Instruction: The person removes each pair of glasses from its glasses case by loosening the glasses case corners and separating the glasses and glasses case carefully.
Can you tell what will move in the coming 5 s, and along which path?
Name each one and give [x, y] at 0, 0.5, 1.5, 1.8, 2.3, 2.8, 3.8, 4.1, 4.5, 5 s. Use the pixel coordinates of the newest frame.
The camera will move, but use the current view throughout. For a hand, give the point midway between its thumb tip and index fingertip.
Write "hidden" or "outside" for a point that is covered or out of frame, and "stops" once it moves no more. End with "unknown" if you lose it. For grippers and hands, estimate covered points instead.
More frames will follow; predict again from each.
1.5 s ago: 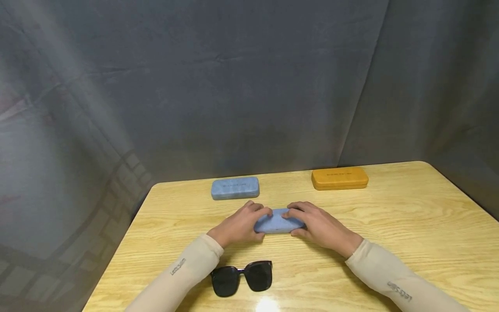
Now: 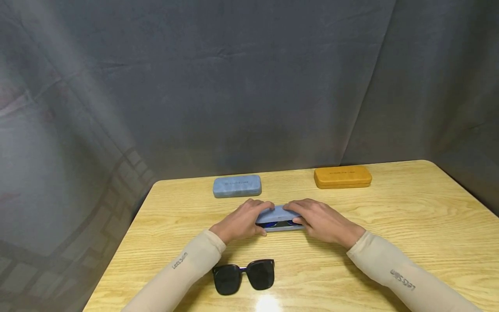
blue-lens sunglasses: [280, 224] [280, 224] [280, 224] [280, 224] [280, 217] [282, 215] [290, 223] [296, 227] [299, 234] [303, 244]
left hand: [275, 224] [274, 218] [273, 215] stops
right hand: [291, 216] [291, 204] [289, 208] [285, 214] [285, 215] [287, 213] [296, 220] [300, 225] [304, 233] [308, 243]

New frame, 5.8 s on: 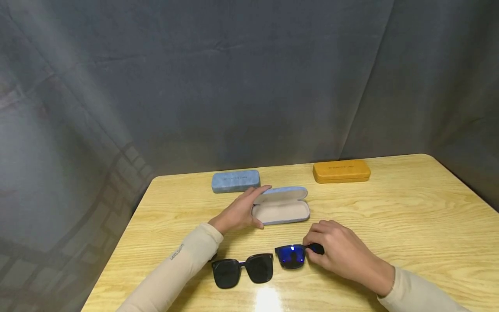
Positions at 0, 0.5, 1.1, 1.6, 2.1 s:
right hand: [309, 253] [309, 257] [309, 259] [312, 225] [308, 193]

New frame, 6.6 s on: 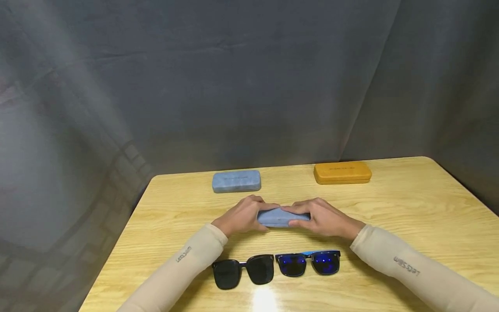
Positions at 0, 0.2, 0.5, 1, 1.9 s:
rounded lavender-blue glasses case: [284, 217] [283, 217] [284, 216] [287, 211] [288, 195]
left hand: [278, 220] [279, 222] [279, 219] [282, 214] [281, 206]
right hand: [289, 217] [289, 219] [290, 221] [294, 215] [296, 199]

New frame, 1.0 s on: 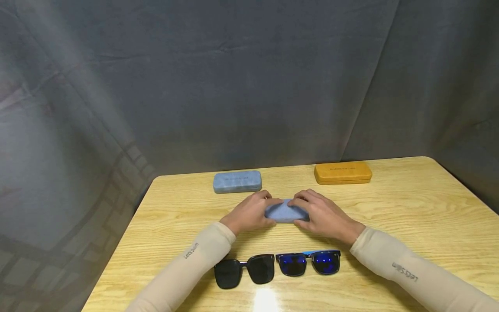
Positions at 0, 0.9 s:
rounded lavender-blue glasses case: [287, 211] [289, 195]
right hand: [295, 215] [296, 199]

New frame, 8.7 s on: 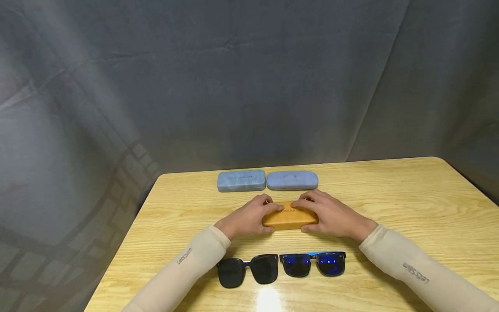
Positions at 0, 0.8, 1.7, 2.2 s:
right hand: [300, 220] [300, 224] [300, 217] [299, 209]

